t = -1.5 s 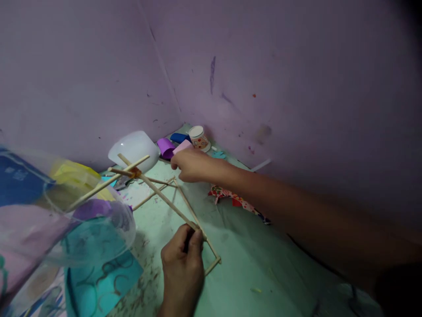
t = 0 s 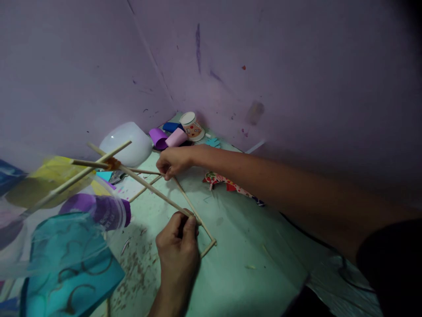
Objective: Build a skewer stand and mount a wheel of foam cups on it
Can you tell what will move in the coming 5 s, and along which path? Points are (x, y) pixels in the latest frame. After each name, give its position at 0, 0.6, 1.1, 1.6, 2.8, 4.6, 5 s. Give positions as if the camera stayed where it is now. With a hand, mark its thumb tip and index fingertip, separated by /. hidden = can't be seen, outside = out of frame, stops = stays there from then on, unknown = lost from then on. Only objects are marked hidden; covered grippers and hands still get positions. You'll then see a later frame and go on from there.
wooden skewer stand: (148, 203) (147, 203) (147, 201) (148, 202) (148, 204) (141, 248) (141, 249)
left hand: (194, 216)/(197, 224) (193, 216)/(197, 225) (194, 216)/(197, 225) (195, 217)/(199, 224) (195, 218)/(199, 224) (193, 231)/(201, 230) (189, 232)/(198, 231)
right hand: (168, 179)/(166, 178) (169, 178)/(167, 177) (169, 178)/(167, 177) (170, 178)/(167, 177) (175, 149)/(165, 151) (164, 234)/(162, 198) unknown

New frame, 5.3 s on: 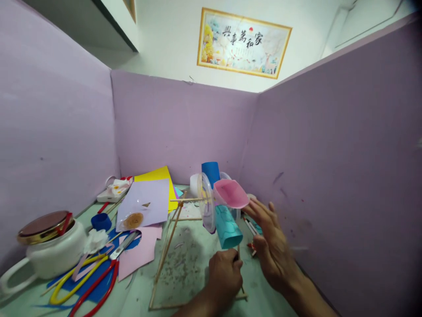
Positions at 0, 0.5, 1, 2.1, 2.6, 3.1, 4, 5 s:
right hand: (253, 239)/(244, 207) (249, 206)/(245, 201) (246, 197)/(241, 206) (258, 256)/(252, 262) (260, 297)/(254, 307) (260, 299)/(253, 310) (279, 213)/(261, 201) (240, 182)/(218, 180)

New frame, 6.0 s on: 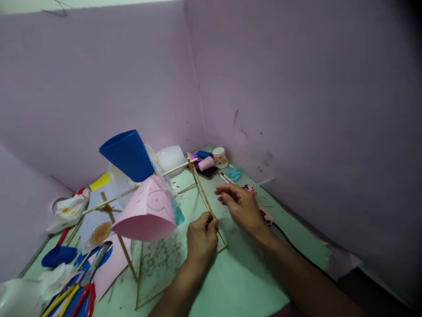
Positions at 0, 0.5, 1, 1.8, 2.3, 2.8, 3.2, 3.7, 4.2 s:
wooden skewer stand: (168, 231) (167, 229) (167, 229) (178, 227) (174, 229) stops
wheel of colored foam cups: (142, 185) (142, 185) (142, 185) (149, 189) (131, 199) (131, 199) (135, 196) (141, 191) (141, 189)
left hand: (215, 221)/(217, 228) (217, 221)/(217, 229) (215, 221)/(220, 226) (106, 261)/(116, 253) (131, 277)/(141, 260) (134, 262)/(138, 259) (132, 266)/(129, 277) stops
right hand: (223, 194)/(216, 190) (223, 198)/(214, 197) (213, 205)/(207, 200) (210, 213)/(210, 211) (209, 217)/(212, 214) (210, 218)/(212, 214) (209, 217)/(212, 216) stops

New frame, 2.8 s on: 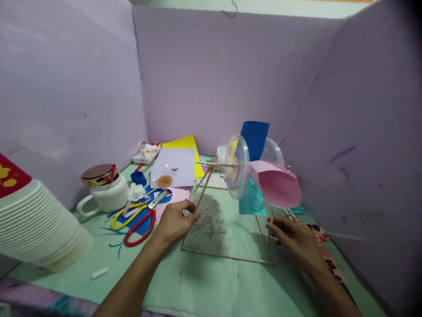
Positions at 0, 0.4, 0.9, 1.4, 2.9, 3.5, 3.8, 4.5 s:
wooden skewer stand: (232, 213) (232, 211) (231, 211) (232, 210) (233, 211) (232, 198) (232, 189) (227, 191)
wheel of colored foam cups: (256, 168) (255, 167) (256, 166) (257, 165) (264, 167) (251, 155) (254, 150) (248, 147)
left hand: (197, 213)/(197, 213) (193, 215)/(190, 221) (193, 216)/(193, 221) (196, 216)/(193, 221) (190, 228)/(193, 231) (191, 213)/(195, 215) (196, 203)/(198, 206) (195, 201)/(195, 206)
right hand: (268, 224)/(266, 223) (268, 224)/(266, 224) (268, 223)/(266, 225) (269, 224)/(267, 226) (269, 239)/(265, 236) (266, 224)/(261, 220) (266, 216)/(260, 211) (262, 216)/(257, 211)

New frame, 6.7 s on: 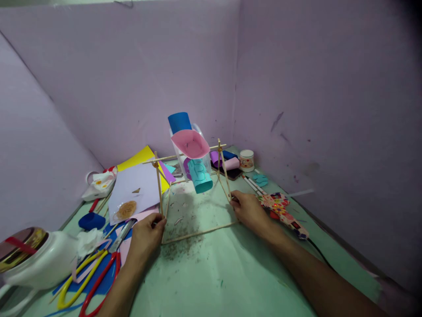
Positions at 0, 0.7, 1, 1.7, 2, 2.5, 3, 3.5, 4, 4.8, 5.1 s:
wheel of colored foam cups: (191, 152) (180, 154) (185, 154) (178, 156) (188, 154) (191, 156) stops
left hand: (165, 221)/(166, 224) (164, 221)/(164, 228) (163, 223)/(165, 229) (165, 225)/(165, 232) (167, 225)/(166, 231) (166, 224)/(164, 232) (167, 223)/(166, 229) (168, 223)/(168, 227) (166, 219)/(160, 218) (153, 216)/(154, 225) (153, 217)/(155, 224)
right hand: (233, 202)/(228, 202) (233, 203)/(230, 207) (236, 207)/(231, 207) (236, 208)/(234, 207) (236, 208)/(235, 211) (235, 208)/(233, 210) (234, 205)/(232, 208) (235, 204)/(231, 204) (235, 204)/(232, 206) (235, 203)/(231, 200) (233, 204)/(233, 199)

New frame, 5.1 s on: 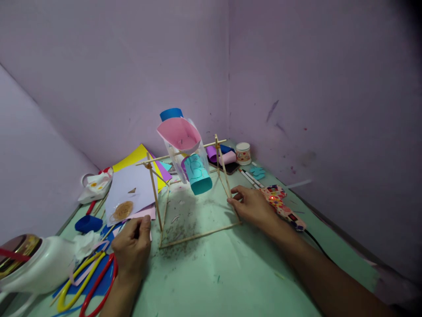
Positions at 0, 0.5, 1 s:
left hand: (146, 218)/(149, 224) (140, 219)/(146, 229) (156, 226)/(156, 245)
right hand: (229, 199)/(229, 194) (235, 184)/(239, 180) (269, 168)/(261, 174)

